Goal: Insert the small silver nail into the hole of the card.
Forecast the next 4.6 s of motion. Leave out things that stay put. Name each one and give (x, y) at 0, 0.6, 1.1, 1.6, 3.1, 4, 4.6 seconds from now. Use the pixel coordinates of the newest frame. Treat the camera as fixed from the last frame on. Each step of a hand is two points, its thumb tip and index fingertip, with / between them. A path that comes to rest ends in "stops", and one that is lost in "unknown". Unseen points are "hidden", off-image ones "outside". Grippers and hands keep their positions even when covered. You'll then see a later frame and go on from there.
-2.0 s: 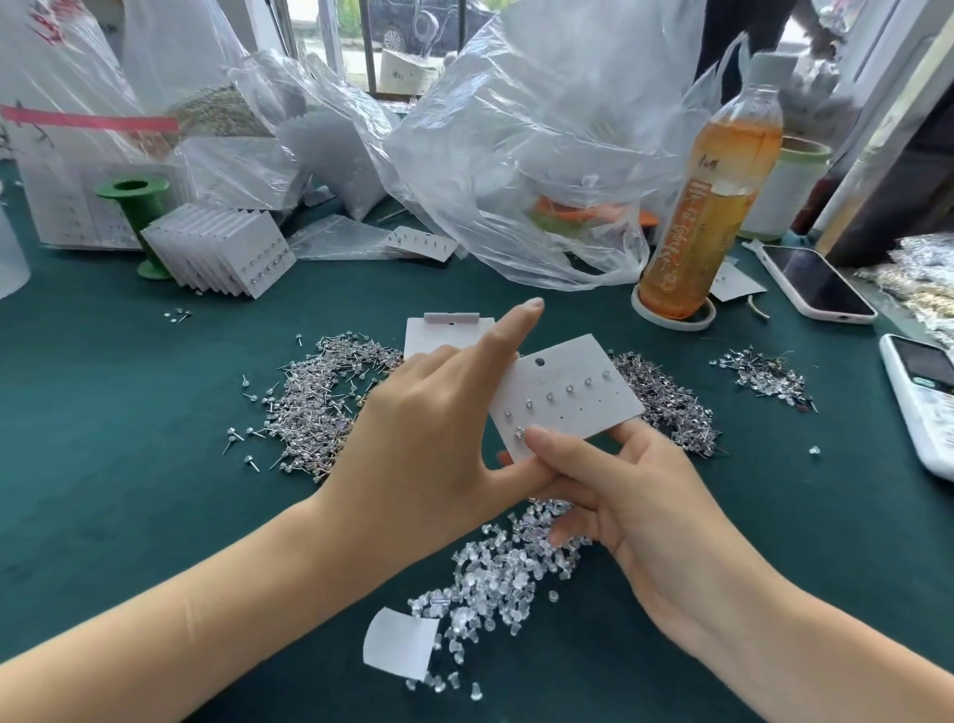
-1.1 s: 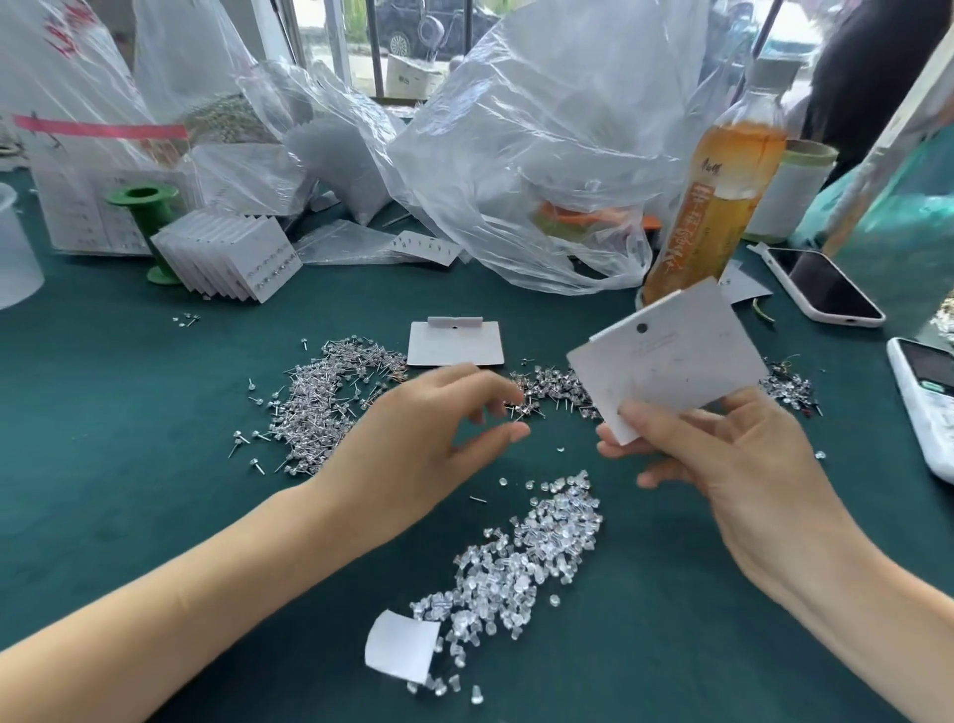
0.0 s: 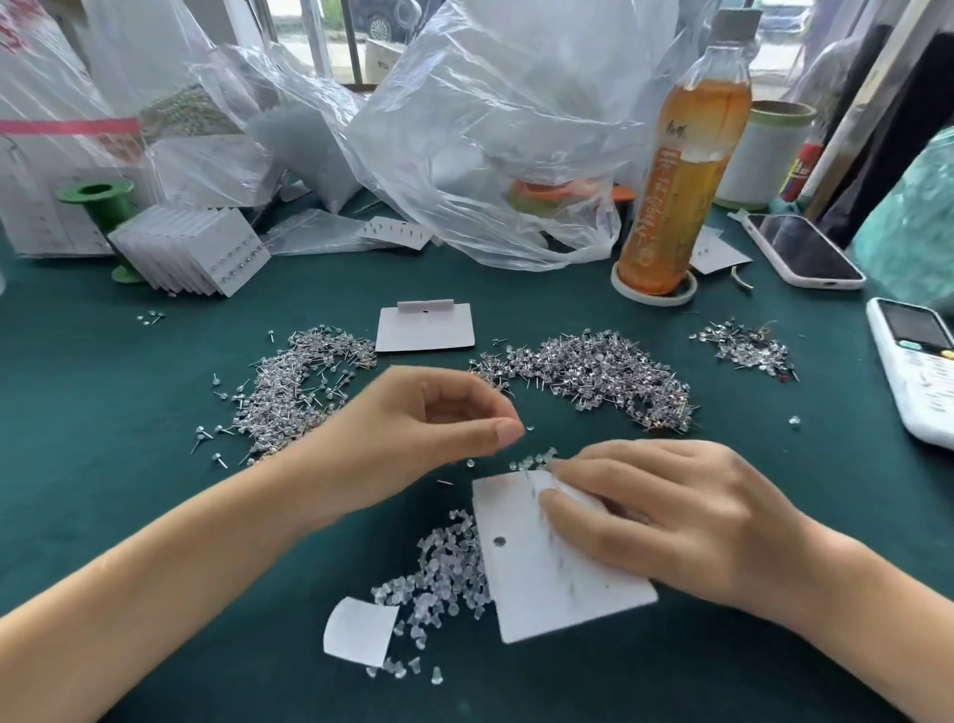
white earring card with rows of studs: (559, 553) (540, 573) (533, 573) (535, 572) (539, 571) (625, 370) (613, 417)
clear plastic earring back: (522, 428) (536, 471) (536, 477) (542, 483) (546, 483) hidden hidden
clear plastic earring back: hidden hidden hidden hidden hidden (522, 465) (508, 419)
left hand: (521, 437)/(522, 442) (540, 475)/(540, 477) (544, 482)/(543, 490) (550, 484)/(552, 494) (557, 490)/(551, 495) (521, 466)/(526, 465) (507, 425)/(509, 427)
right hand: (580, 470)/(558, 481) (562, 492)/(540, 502) (560, 490)/(534, 501) (558, 494)/(538, 497) (561, 483)/(540, 490) (583, 422)/(592, 408) (581, 437)/(612, 447)

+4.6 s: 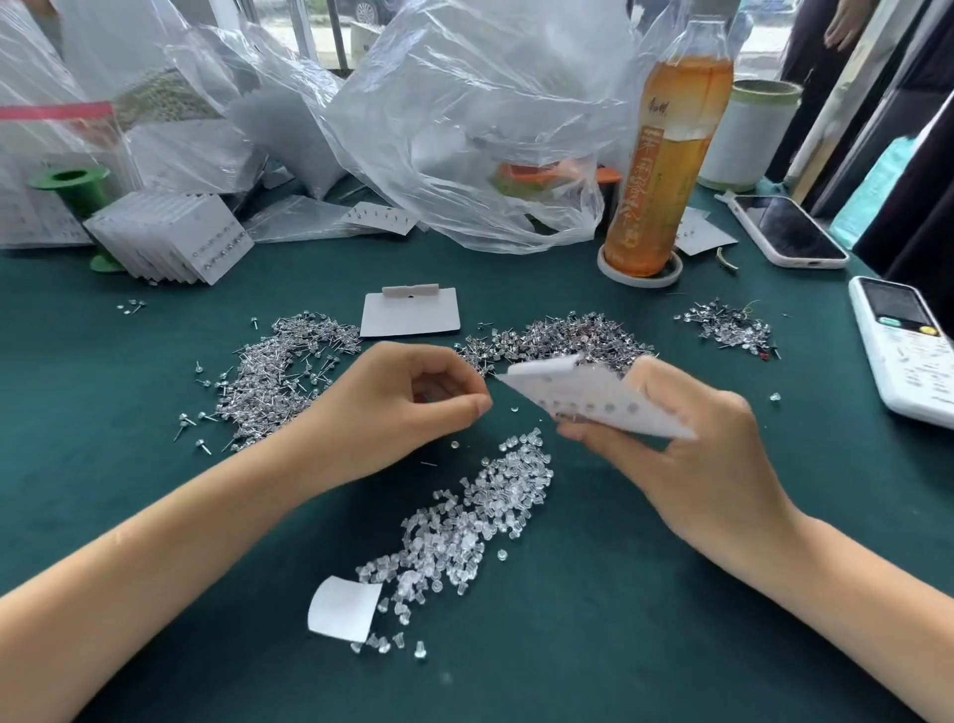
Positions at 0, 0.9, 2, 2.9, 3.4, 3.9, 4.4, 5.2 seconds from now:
white earring card with rows of studs: (593, 397) (529, 495) (534, 500) (532, 510) (531, 503) (532, 511) (558, 385) (472, 380)
clear plastic earring back: (490, 401) (533, 431) (536, 436) (545, 452) (542, 441) (543, 448) hidden hidden
left hand: (490, 408)/(492, 410) (549, 439)/(538, 440) (552, 439)/(551, 441) (550, 458)/(549, 454) (546, 444)/(546, 444) (548, 452)/(548, 455) (497, 373)/(511, 357) (496, 421)/(478, 321)
right hand: (562, 417)/(593, 427) (554, 424)/(581, 461) (560, 432)/(578, 457) (562, 425)/(584, 463) (562, 424)/(588, 465) (559, 422)/(587, 465) (543, 408)/(559, 397) (573, 401)/(569, 381)

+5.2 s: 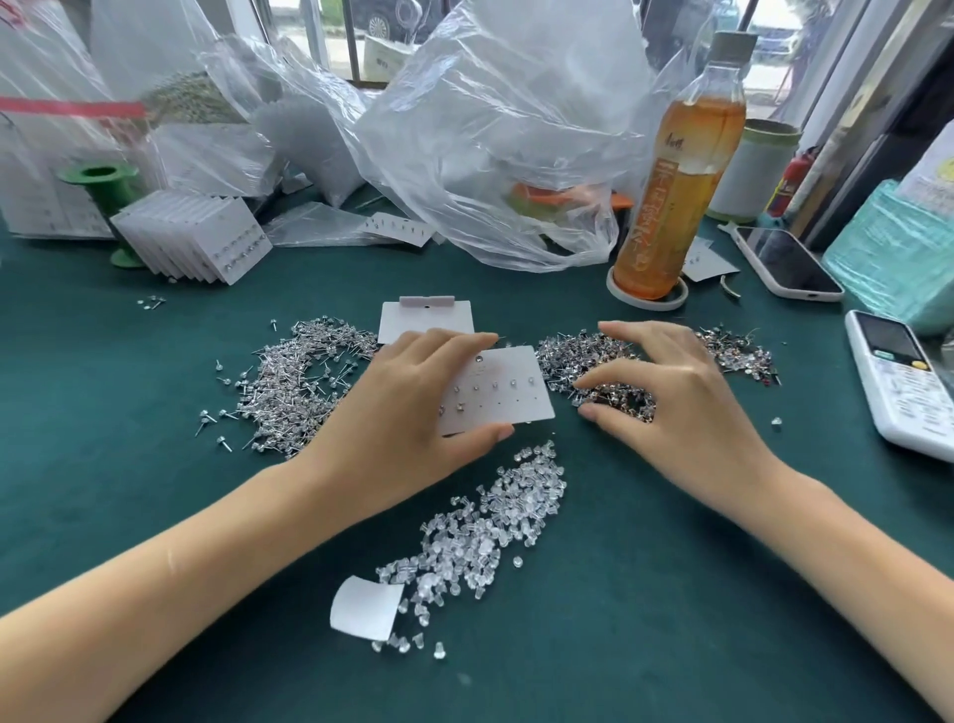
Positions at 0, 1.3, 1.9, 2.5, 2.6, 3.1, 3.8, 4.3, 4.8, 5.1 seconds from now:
white earring card with rows of studs: (492, 391) (527, 422) (531, 424) (519, 426) (519, 426) (519, 427) (528, 439) (532, 434) (536, 424) (539, 424)
small silver stud nail: hidden hidden hidden hidden hidden (599, 391) (543, 441) (541, 445) (551, 440) hidden
left hand: (514, 431)/(499, 334) (557, 463)/(529, 343) (559, 471)/(534, 334) (548, 471)/(528, 333) (550, 470)/(527, 334) (548, 472)/(530, 337) (561, 487)/(544, 352) (562, 478)/(543, 347) (569, 473)/(544, 337) (569, 468)/(547, 338)
right hand: (584, 416)/(581, 397) (522, 439)/(524, 437) (598, 373)/(604, 371) (581, 414)/(587, 413) (584, 408)/(590, 411) (603, 395)/(607, 393) (549, 454)/(556, 448) (541, 450)/(542, 442) (557, 424)/(563, 360) (547, 441)/(542, 393)

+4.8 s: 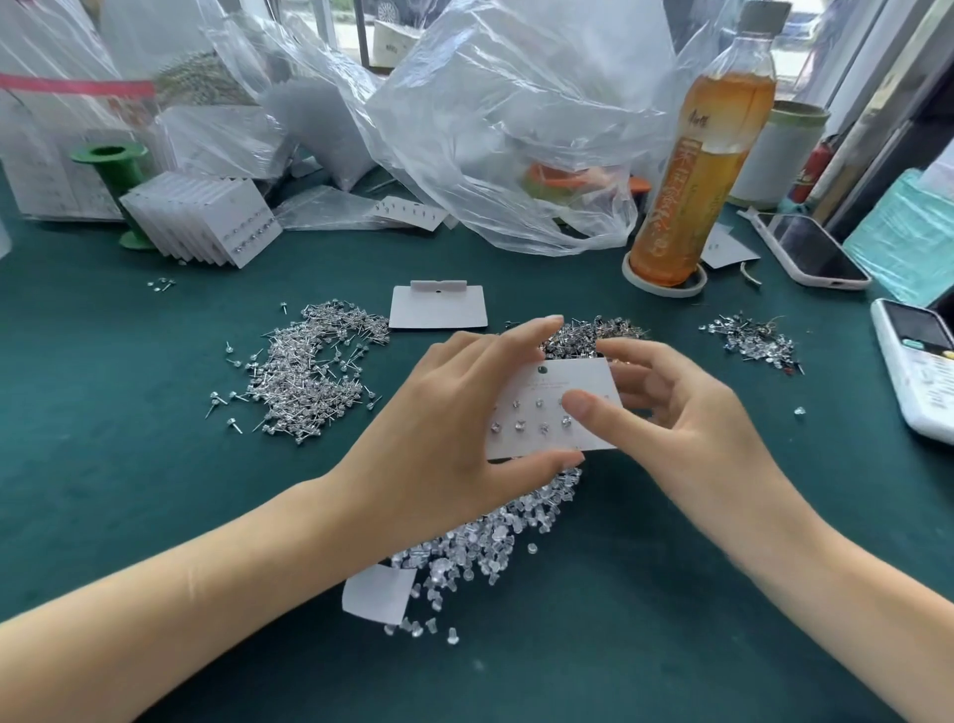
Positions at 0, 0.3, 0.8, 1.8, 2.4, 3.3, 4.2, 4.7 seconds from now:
white earring card with rows of studs: (552, 407) (555, 407) (559, 404) (618, 369) (621, 364) (539, 492) (541, 506) (543, 506)
left hand: (585, 458)/(561, 318) (586, 452)/(564, 318) (590, 450)/(564, 319) (505, 425)/(510, 424) (537, 442)/(539, 443) (561, 441)/(555, 440) (564, 457)/(556, 458) (564, 451)/(558, 457)
right hand: (575, 406)/(579, 342) (564, 424)/(557, 375) (553, 435)/(542, 403) (613, 396)/(620, 346) (613, 387)/(624, 342) (567, 453)/(564, 463) (564, 459)/(553, 476) (564, 455)/(551, 468)

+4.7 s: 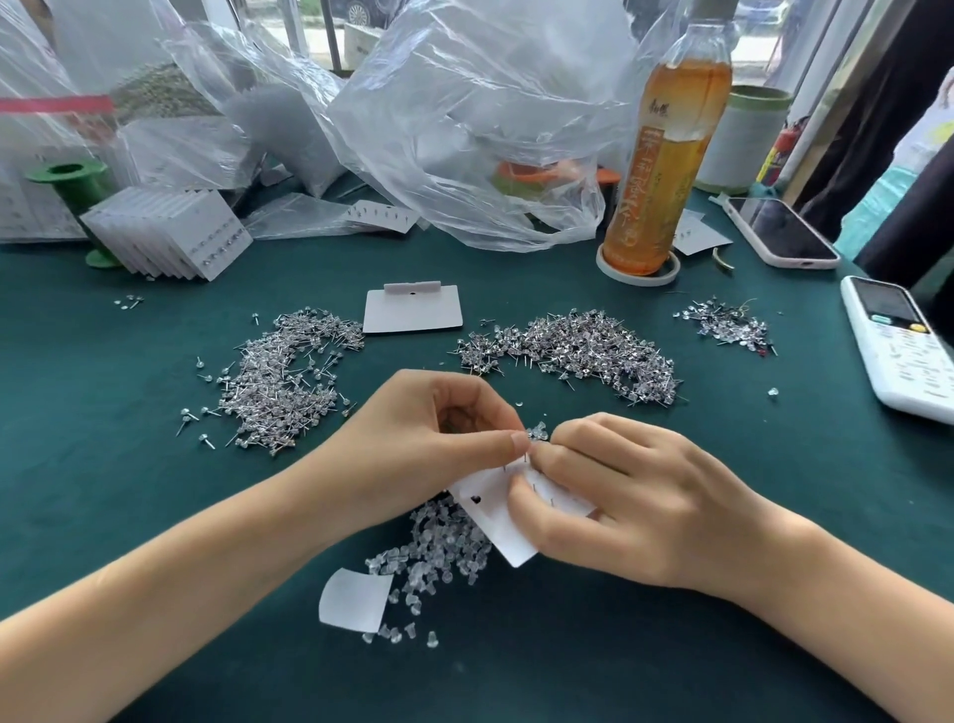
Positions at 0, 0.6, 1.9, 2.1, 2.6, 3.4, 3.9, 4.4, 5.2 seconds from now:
white earring card with rows of studs: (517, 502) (521, 502) (526, 492) (526, 492) (523, 490) (571, 373) (557, 392) (583, 365) (594, 354)
small silver stud nail: hidden hidden hidden hidden hidden hidden (557, 404) (579, 382) (585, 372)
left hand: (535, 447)/(530, 453) (537, 451)/(531, 454) (533, 443)/(530, 454) (535, 444)/(534, 453) (535, 449)/(532, 453) (516, 391)/(529, 389) (516, 401)/(520, 414) (489, 382)/(507, 386) (520, 437)/(525, 438)
right hand: (537, 450)/(523, 464) (539, 453)/(523, 464) (541, 446)/(525, 454) (542, 443)/(524, 453) (540, 446)/(525, 456) (566, 400)/(570, 354) (565, 394)/(547, 385) (600, 381)/(574, 359) (609, 366)/(591, 345)

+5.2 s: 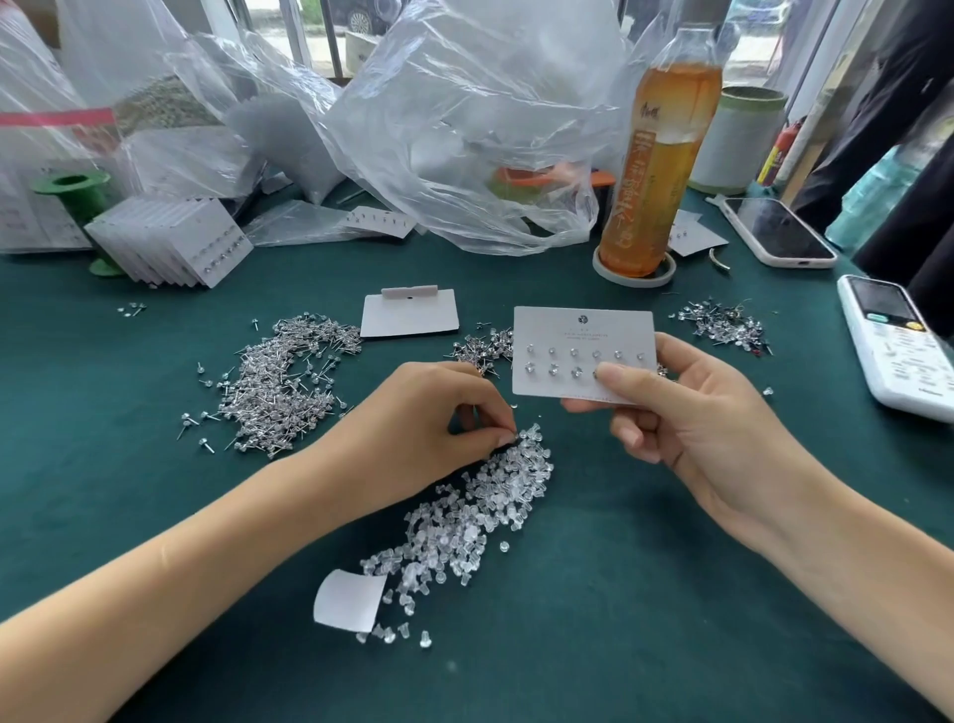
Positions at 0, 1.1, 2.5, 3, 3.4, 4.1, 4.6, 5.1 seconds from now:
white earring card with rows of studs: (584, 355) (580, 358) (563, 367) (504, 476) (502, 486) (505, 486) (509, 492) (509, 493)
small silver stud nail: (575, 373) (570, 379) (555, 396) hidden hidden hidden hidden hidden
clear plastic earring back: hidden (500, 433) (467, 382) (518, 412) (522, 426) (531, 431) (534, 437) (533, 440)
left hand: (513, 438)/(517, 439) (491, 437)/(495, 436) (456, 394)/(474, 384) (524, 427)/(526, 401) (522, 440)/(523, 420) (531, 446)/(532, 426) (533, 446)/(539, 434) (530, 449)/(538, 435)
right hand: (598, 367)/(582, 346) (594, 374)/(577, 349) (577, 389)/(583, 365) (570, 434)/(524, 454) (558, 443)/(519, 459) (557, 443)/(515, 459) (552, 450)/(517, 463) (558, 451)/(516, 463)

